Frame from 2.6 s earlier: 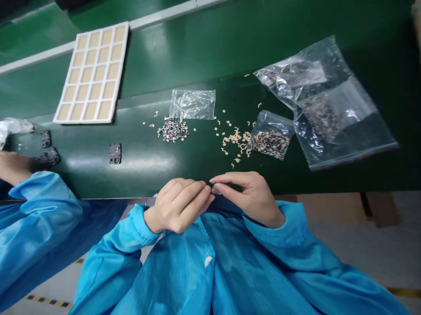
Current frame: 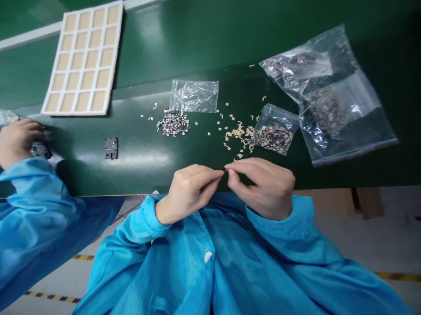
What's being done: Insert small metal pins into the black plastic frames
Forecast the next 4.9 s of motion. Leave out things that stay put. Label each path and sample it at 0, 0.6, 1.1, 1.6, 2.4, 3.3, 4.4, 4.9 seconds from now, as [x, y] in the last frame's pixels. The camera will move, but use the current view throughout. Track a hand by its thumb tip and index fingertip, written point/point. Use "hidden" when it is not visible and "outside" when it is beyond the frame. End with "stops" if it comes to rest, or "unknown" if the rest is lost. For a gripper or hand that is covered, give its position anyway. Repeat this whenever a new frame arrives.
black plastic frame: hidden hidden hidden hidden [225, 186] [216, 189] [215, 181] [214, 184]
small metal pin: [225, 171] [217, 165] [217, 170] [208, 172] [208, 184] [211, 186] hidden hidden
left hand: [218, 179]/[225, 177] [210, 172]/[216, 170] [211, 174]/[216, 174] [200, 177]/[210, 174] [207, 188]/[207, 189] [208, 188]/[203, 196] [214, 183]/[206, 193] [214, 187]/[205, 195]
right hand: [232, 166]/[225, 170] [351, 106]/[335, 126] outside unknown

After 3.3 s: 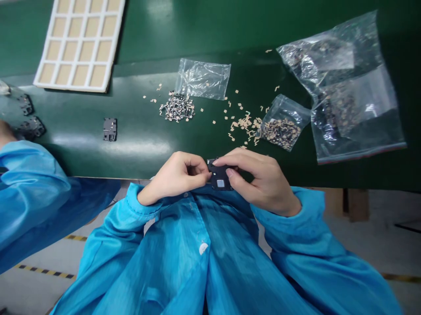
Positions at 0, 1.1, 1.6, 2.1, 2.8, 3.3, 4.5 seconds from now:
black plastic frame: [220, 175] [220, 167] [219, 170] [214, 168] [224, 166] [209, 172] [215, 183]
left hand: [210, 176]/[203, 183] [217, 171]/[207, 180] [217, 175]/[206, 183] [221, 179]/[201, 183] [197, 172]/[199, 171] [203, 169]/[205, 166] [201, 198]/[207, 195]
right hand: [228, 168]/[212, 168] [220, 167]/[215, 161] [218, 171]/[212, 163] [213, 171]/[209, 149] [222, 170]/[214, 170] [214, 182]/[206, 158] [216, 200]/[203, 174]

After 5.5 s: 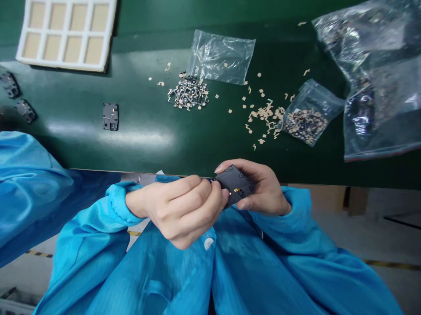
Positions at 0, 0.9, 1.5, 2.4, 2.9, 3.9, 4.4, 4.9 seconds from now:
black plastic frame: [234, 185] [237, 187] [226, 177] [218, 176] [145, 134] [135, 125] [130, 121] [130, 121]
black plastic frame: hidden hidden hidden hidden hidden outside outside [295, 150]
left hand: [217, 205]/[215, 202] [226, 220]/[231, 177] [219, 193]/[225, 169] [211, 169]/[211, 179] [140, 134]/[137, 129] [188, 144]/[209, 122] [196, 137]/[189, 137] [197, 101]/[192, 106]
right hand: [237, 208]/[215, 175] [246, 208]/[226, 173] [221, 179]/[223, 186] [215, 178]/[212, 182] [259, 161]/[244, 152] outside unknown

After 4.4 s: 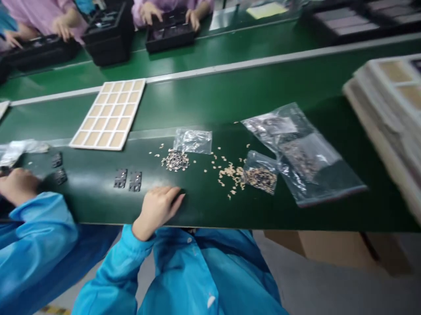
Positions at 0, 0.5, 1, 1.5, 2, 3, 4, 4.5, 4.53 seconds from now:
black plastic frame: [365, 210] [253, 201] [193, 200] [193, 201] [198, 200] stops
small metal pin: hidden hidden hidden hidden hidden [194, 204] [202, 227] [210, 229] [210, 227]
left hand: [181, 193]/[177, 192] [182, 167]/[179, 169] [181, 164]/[178, 166] [179, 163]/[177, 165] [178, 164]/[178, 165] [194, 206]/[194, 202] [196, 234]/[202, 228] [205, 231]/[208, 227] [205, 228]/[209, 224]

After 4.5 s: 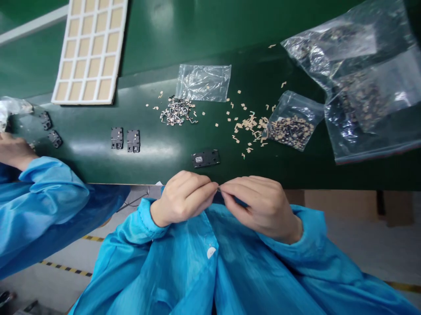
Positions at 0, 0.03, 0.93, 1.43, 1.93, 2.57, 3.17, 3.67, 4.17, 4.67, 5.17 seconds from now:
small metal pin: [219, 187] [220, 186] [226, 183] [210, 186] [205, 189] [212, 180] [202, 180] [191, 180] [207, 181] [218, 186] [209, 187]
left hand: [213, 190]/[218, 185] [214, 187]/[219, 183] [225, 189]/[225, 184] [204, 192]/[209, 192] [204, 193]/[208, 195] [210, 189]/[214, 179] [215, 192]/[218, 179] [195, 187]/[203, 183] [204, 187]/[210, 187] [213, 194]/[224, 192] [203, 194]/[213, 191]
right hand: [225, 187]/[220, 195] [227, 187]/[221, 194] [229, 184]/[225, 191] [218, 183]/[212, 188] [208, 186]/[203, 192] unknown

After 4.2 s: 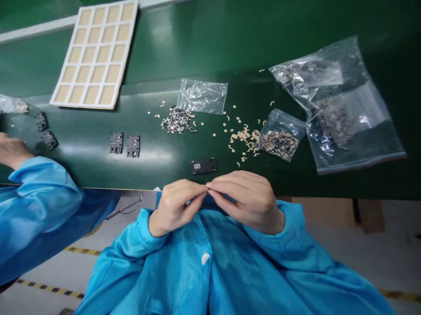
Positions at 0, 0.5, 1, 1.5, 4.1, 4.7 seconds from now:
black plastic frame: [203, 165] [203, 165] [203, 165] [203, 165] [215, 170] [209, 165]
small metal pin: [208, 187] [218, 192] [209, 193] [179, 186] [174, 178] [172, 173]
left hand: [204, 193]/[210, 193] [213, 199]/[224, 197] [203, 200]/[213, 197] [174, 192]/[180, 189] [171, 184]/[178, 179] [169, 172]/[171, 176]
right hand: [211, 186]/[207, 189] [223, 192]/[218, 199] [211, 189]/[207, 196] [246, 144]/[248, 145] [212, 172]/[217, 160] [209, 165]/[207, 154]

